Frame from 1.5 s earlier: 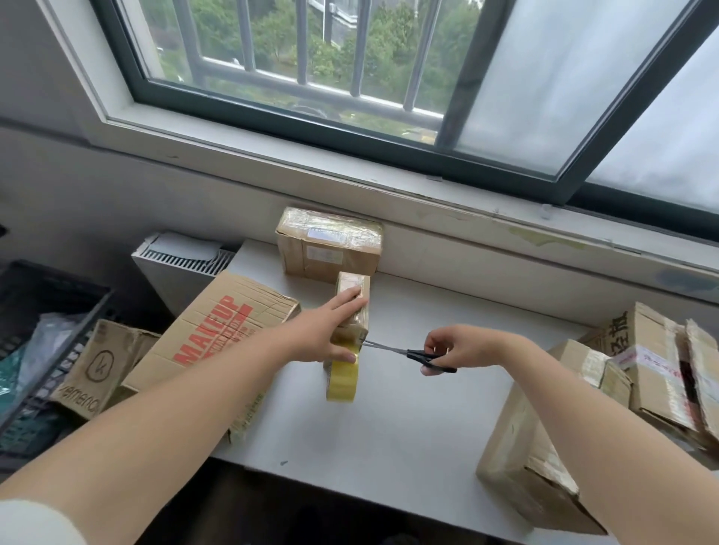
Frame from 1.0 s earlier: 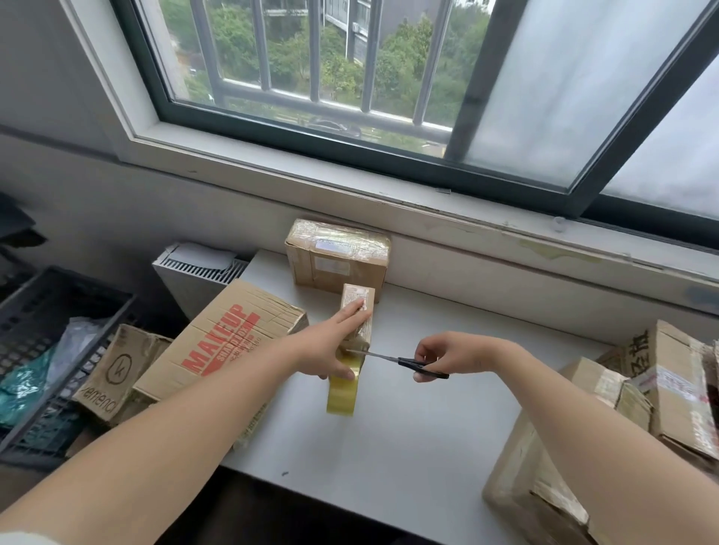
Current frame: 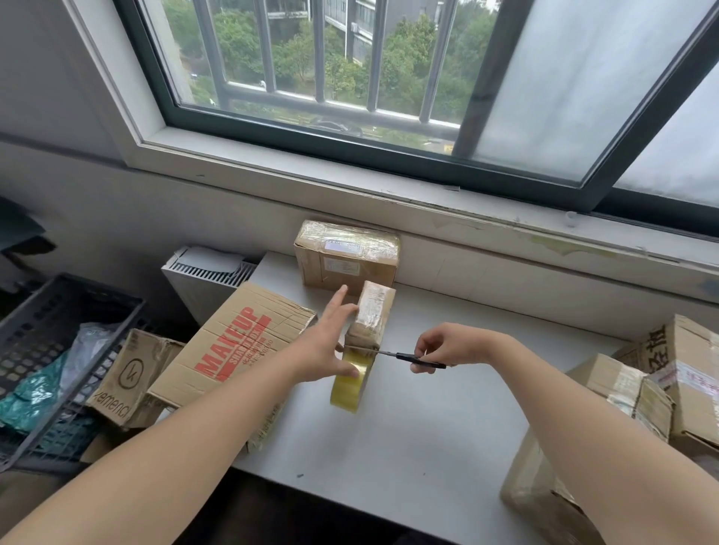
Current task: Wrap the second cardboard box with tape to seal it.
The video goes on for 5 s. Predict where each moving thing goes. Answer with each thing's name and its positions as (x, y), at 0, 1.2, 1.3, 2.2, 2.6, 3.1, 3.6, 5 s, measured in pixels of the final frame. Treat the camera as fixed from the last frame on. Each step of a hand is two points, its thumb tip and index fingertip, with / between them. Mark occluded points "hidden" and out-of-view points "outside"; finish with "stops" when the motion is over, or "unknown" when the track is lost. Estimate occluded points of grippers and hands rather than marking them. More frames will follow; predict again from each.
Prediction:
small cardboard box with green stripe: (371, 315) (373, 318) (373, 318) (373, 318) (373, 318) (373, 318) (373, 318) (369, 333)
yellow tape roll: (351, 384) (337, 378) (334, 381) (336, 387) (347, 390) (356, 395) (356, 392) (429, 379)
black-handled scissors: (404, 357) (397, 368) (400, 363) (398, 377) (407, 397) stops
left hand: (361, 375)/(360, 308) (351, 359)/(358, 330) (347, 361)/(354, 337) (347, 372)/(352, 353) (361, 377)/(364, 349) (372, 384)/(373, 351) (374, 378)/(375, 353) (403, 329)/(404, 285)
right hand: (409, 369)/(419, 367) (403, 379)/(420, 382) (402, 376)/(419, 379) (419, 384)/(410, 393) (393, 367)/(375, 365) (382, 372)/(378, 376) (383, 359)/(384, 366) (434, 351)/(442, 352)

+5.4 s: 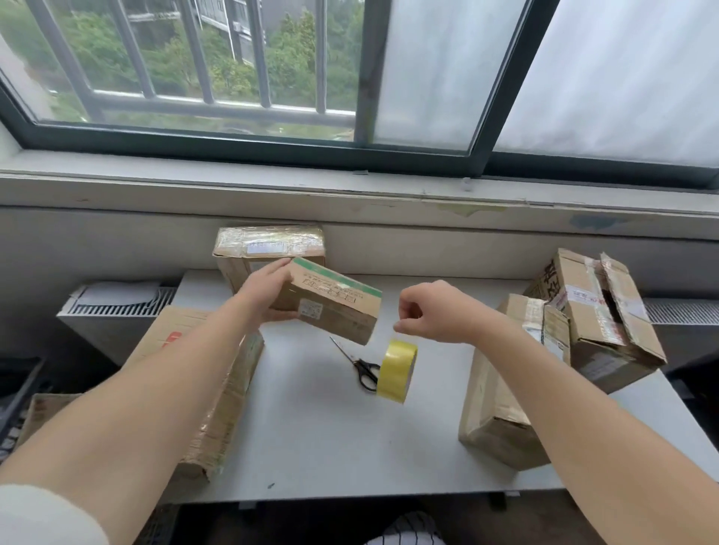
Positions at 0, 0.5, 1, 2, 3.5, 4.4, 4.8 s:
small cardboard box with green stripe: (328, 300) (328, 298) (334, 316) (331, 346) stops
yellow tape roll: (397, 371) (392, 363) (383, 362) (361, 391) (308, 423) (289, 396) (292, 394)
left hand: (289, 278)/(296, 259) (288, 286)/(297, 285) (300, 300)/(303, 310) (313, 320)/(301, 295) (316, 384)/(293, 411) (306, 373)/(290, 377) (309, 374)/(295, 378)
right hand: (396, 326)/(408, 323) (393, 329)/(407, 326) (385, 331)/(398, 328) (362, 359)/(373, 355) (341, 367)/(356, 364) (358, 352)/(368, 352) (355, 353)/(365, 357)

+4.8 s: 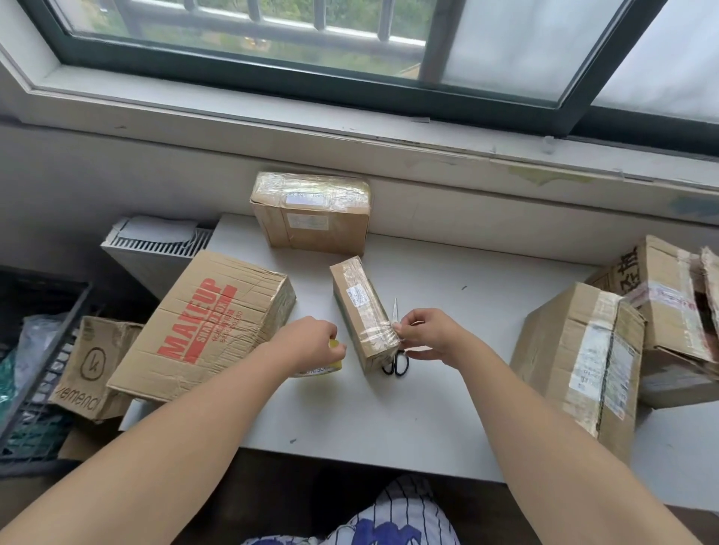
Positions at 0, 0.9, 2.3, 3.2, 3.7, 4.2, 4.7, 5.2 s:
small cardboard box with green stripe: (363, 311) (358, 306) (365, 293) (338, 256) (360, 279) (360, 289) (343, 287) (344, 283)
yellow tape roll: (321, 358) (337, 359) (370, 368) (420, 266) (469, 283) (463, 279) (443, 284) (428, 265)
left hand: (340, 341)/(326, 342) (356, 339)/(343, 342) (376, 324)/(351, 318) (392, 198)/(354, 179) (381, 209)/(365, 227) (360, 208)/(372, 252) (346, 200)/(354, 246) (338, 197)/(364, 240)
right hand: (392, 326)/(402, 331) (375, 322)/(389, 326) (395, 315)/(393, 286) (403, 256)/(426, 267) (434, 252)/(476, 274) (430, 252)/(450, 270) (422, 253)/(459, 282) (399, 237)/(413, 260)

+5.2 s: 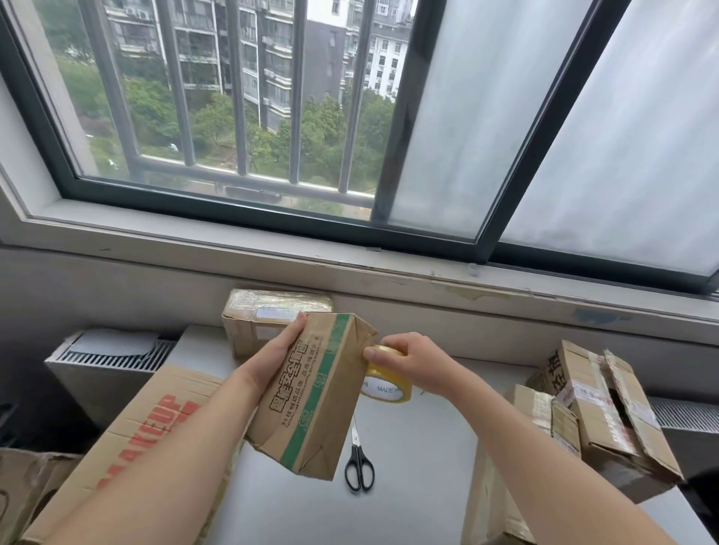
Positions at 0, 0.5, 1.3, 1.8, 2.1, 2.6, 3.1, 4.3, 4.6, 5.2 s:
small cardboard box with green stripe: (310, 394) (322, 412) (314, 439) (302, 451) (306, 446) (300, 470) (317, 481) (321, 529) (316, 541) (309, 514)
yellow tape roll: (385, 375) (386, 397) (390, 424) (405, 443) (394, 432) (389, 472) (407, 469) (334, 471) (331, 472) (326, 441)
left hand: (307, 316)/(329, 352) (345, 342)/(357, 384) (322, 375)/(335, 378) (303, 382)/(324, 401) (293, 366)/(320, 388) (299, 396)/(328, 420) (346, 432)/(329, 404) (319, 445)/(327, 435) (315, 448)/(319, 433) (344, 488)/(318, 450)
right hand: (359, 351)/(372, 370) (350, 359)/(382, 374) (363, 406)/(399, 421) (371, 415)/(413, 433) (359, 405)/(395, 427) (355, 424)/(356, 436) (359, 417)/(384, 441) (321, 452)/(320, 437) (319, 446)/(332, 465) (319, 408)/(340, 434)

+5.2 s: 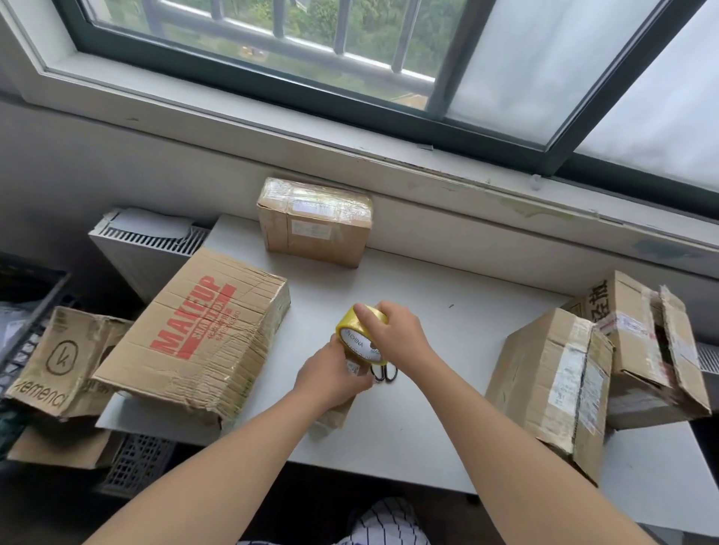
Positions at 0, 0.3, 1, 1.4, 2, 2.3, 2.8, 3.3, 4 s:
small cardboard box with green stripe: (339, 393) (341, 358) (352, 350) (320, 349) (329, 357) (330, 354) (329, 350) (334, 354) (336, 356)
yellow tape roll: (362, 335) (411, 373) (386, 382) (367, 355) (401, 413) (399, 415) (394, 421) (403, 405) (399, 410)
left hand: (373, 377)/(349, 343) (358, 357)/(337, 327) (360, 352)/(351, 317) (336, 342)/(330, 293) (325, 341)/(318, 306) (351, 385)/(332, 319) (346, 379)/(362, 346) (341, 389)/(337, 327) (342, 392)/(338, 328)
right hand: (357, 304)/(375, 330) (386, 335)/(413, 358) (374, 351)/(386, 373) (362, 333)/(375, 359) (384, 380)/(401, 399) (385, 381)/(399, 401) (382, 387)/(399, 408) (390, 366)/(407, 394) (385, 370)/(397, 399)

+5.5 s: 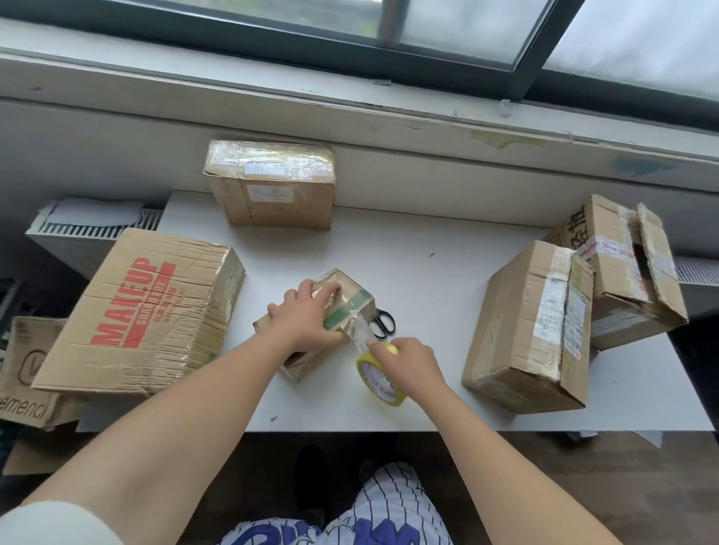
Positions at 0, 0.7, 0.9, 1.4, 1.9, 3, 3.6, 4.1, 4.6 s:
small cardboard box with green stripe: (318, 324) (321, 333) (318, 332) (322, 315) (316, 308) (307, 317) (309, 326) (323, 338) (317, 344)
yellow tape roll: (382, 375) (371, 344) (363, 341) (355, 337) (344, 327) (374, 342) (377, 350) (377, 351) (360, 333)
left hand: (345, 333)/(338, 287) (335, 328)/(332, 306) (334, 311)/(330, 305) (332, 323)/(313, 283) (324, 319)/(323, 273) (305, 303)/(303, 270) (292, 287)/(305, 282) (339, 306)/(318, 282) (330, 309)/(314, 293)
right hand: (370, 339)/(393, 366) (348, 315)/(364, 324) (345, 315)/(364, 334) (340, 312)/(363, 333) (337, 312)/(360, 334) (356, 313)/(379, 339) (355, 313)/(361, 328) (348, 314)/(362, 330) (343, 297)/(352, 317)

